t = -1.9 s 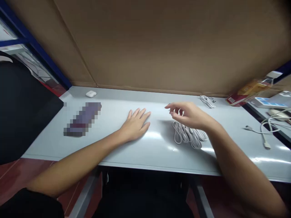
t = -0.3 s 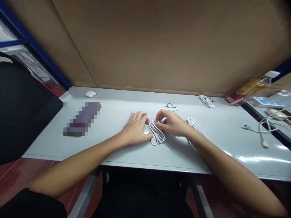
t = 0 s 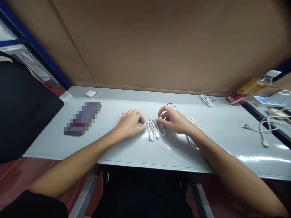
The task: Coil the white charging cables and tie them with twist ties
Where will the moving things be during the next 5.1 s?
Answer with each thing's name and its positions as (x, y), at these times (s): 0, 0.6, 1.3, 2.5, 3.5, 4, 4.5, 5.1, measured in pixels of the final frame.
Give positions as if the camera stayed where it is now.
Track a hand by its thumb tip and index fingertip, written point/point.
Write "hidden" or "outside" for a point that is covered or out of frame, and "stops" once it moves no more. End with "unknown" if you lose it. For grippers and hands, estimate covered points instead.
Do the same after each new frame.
white charging cable: (155, 128) (149, 121) (152, 124) (151, 119) (148, 116) (148, 120) (149, 120) (151, 123)
left hand: (144, 125)/(143, 124) (136, 113)/(136, 112) (152, 124)/(150, 120) (138, 101)/(137, 102) unknown
right hand: (158, 120)/(160, 117) (165, 106)/(165, 100) (152, 122)/(152, 124) (165, 113)/(163, 110) (180, 113)/(178, 107) (155, 121)/(157, 120) (152, 125)/(150, 116) (153, 125)/(154, 125)

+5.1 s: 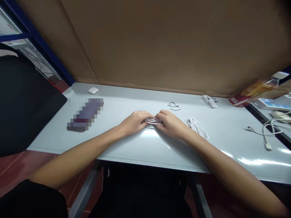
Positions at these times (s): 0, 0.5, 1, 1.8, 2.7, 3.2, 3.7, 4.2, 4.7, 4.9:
white charging cable: (154, 122) (154, 122) (156, 117) (158, 119) (160, 114) (159, 112) (154, 111) (157, 109) (160, 115) (159, 113)
black twist tie: (175, 110) (175, 110) (175, 110) (175, 110) (175, 110) (173, 110) (153, 108) (152, 110) (153, 118) (154, 117)
left hand: (150, 121)/(155, 122) (154, 128)/(157, 120) (154, 117)/(153, 116) (155, 121)/(156, 126) (153, 116)/(152, 121) (154, 114)/(154, 120) (155, 111)/(153, 118) (154, 106)/(151, 117) (158, 114)/(149, 122) (156, 111)/(150, 116)
right hand: (155, 123)/(155, 124) (157, 128)/(161, 130) (152, 119)/(149, 118) (156, 115)/(155, 119) (180, 110)/(181, 110) (177, 110)/(180, 114) (156, 110)/(157, 116) (153, 117)/(155, 113) (154, 122)/(153, 110) (156, 119)/(160, 119)

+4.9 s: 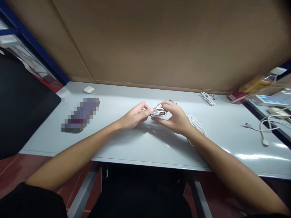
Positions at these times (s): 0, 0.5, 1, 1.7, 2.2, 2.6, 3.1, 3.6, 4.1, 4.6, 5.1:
white charging cable: (156, 112) (157, 113) (156, 112) (155, 110) (155, 109) (152, 111) (149, 111) (152, 108) (149, 117) (143, 111) (136, 102)
black twist tie: (150, 116) (151, 115) (152, 114) hidden hidden hidden hidden (152, 111) (149, 119) (142, 113) (139, 109)
left hand: (153, 110)/(148, 115) (153, 110)/(153, 112) (153, 109)/(152, 115) (153, 110)/(151, 116) (153, 110)/(149, 116) (153, 109)/(151, 107) (153, 110)/(152, 106) (151, 112)/(146, 124) (150, 122)/(139, 128) (143, 117)/(135, 120) (146, 114)/(141, 118)
right hand: (153, 118)/(158, 118) (152, 115)/(162, 120) (156, 117)/(162, 122) (152, 115)/(154, 121) (152, 115)/(155, 121) (156, 115)/(155, 120) (156, 115)/(154, 121) (161, 111)/(156, 117) (156, 119)/(154, 124) (178, 105)/(186, 111) (184, 127)/(178, 125)

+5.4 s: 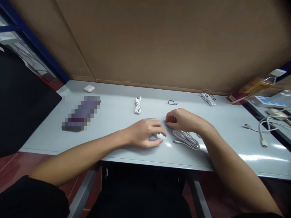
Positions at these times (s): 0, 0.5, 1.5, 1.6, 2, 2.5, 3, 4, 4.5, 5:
white charging cable: (186, 139) (183, 138) (161, 123) (162, 123) (156, 122) (155, 123) (155, 124) (154, 119) (155, 117) (156, 116)
left hand: (161, 140)/(165, 139) (168, 150)/(171, 145) (155, 114)/(154, 110) (155, 114)/(153, 109) (157, 116)/(154, 112) (156, 118)/(150, 116) (156, 119)/(153, 118) (144, 99)/(142, 99) unknown
right hand: (171, 125)/(170, 127) (177, 128)/(172, 124) (171, 123)/(167, 117) (170, 122)/(167, 116) (162, 115)/(162, 112) (157, 121)/(158, 116) (156, 123)/(161, 120) (172, 111)/(167, 104) (190, 105)/(180, 102) (195, 104)/(187, 99)

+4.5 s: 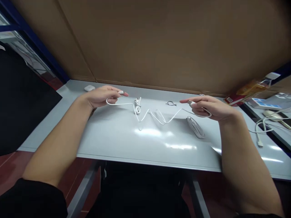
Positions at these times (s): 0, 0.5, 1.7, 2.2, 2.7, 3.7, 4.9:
white charging cable: (156, 117) (156, 117) (155, 124) (153, 118) (153, 121) (158, 115) (151, 107)
black twist tie: (170, 103) (170, 103) (170, 103) (170, 103) (170, 103) (172, 101) (144, 106)
right hand: (190, 106)/(181, 103) (196, 105)/(188, 99) (157, 122)/(158, 116) (154, 119)/(151, 114) (155, 117)/(160, 125) (174, 100)/(175, 106) (154, 111)/(150, 117)

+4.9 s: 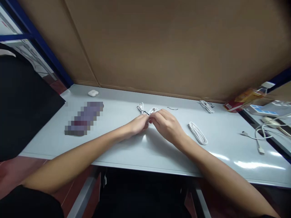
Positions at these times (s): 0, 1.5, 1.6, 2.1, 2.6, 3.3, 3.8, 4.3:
black twist tie: (146, 113) hidden hidden hidden (154, 111) stops
left hand: (150, 116)/(148, 124) (154, 112)/(151, 115) (154, 111)/(149, 116) (152, 106)/(147, 112) (154, 120)/(155, 108) (151, 109)/(150, 121) (153, 113)/(154, 124) (150, 119)/(151, 116)
right hand: (156, 117)/(152, 123) (153, 120)/(158, 121) (153, 119)/(158, 121) (151, 116)/(150, 121) (157, 116)/(157, 123) (162, 115)/(157, 123) (160, 113)/(156, 119) (159, 113)/(157, 118)

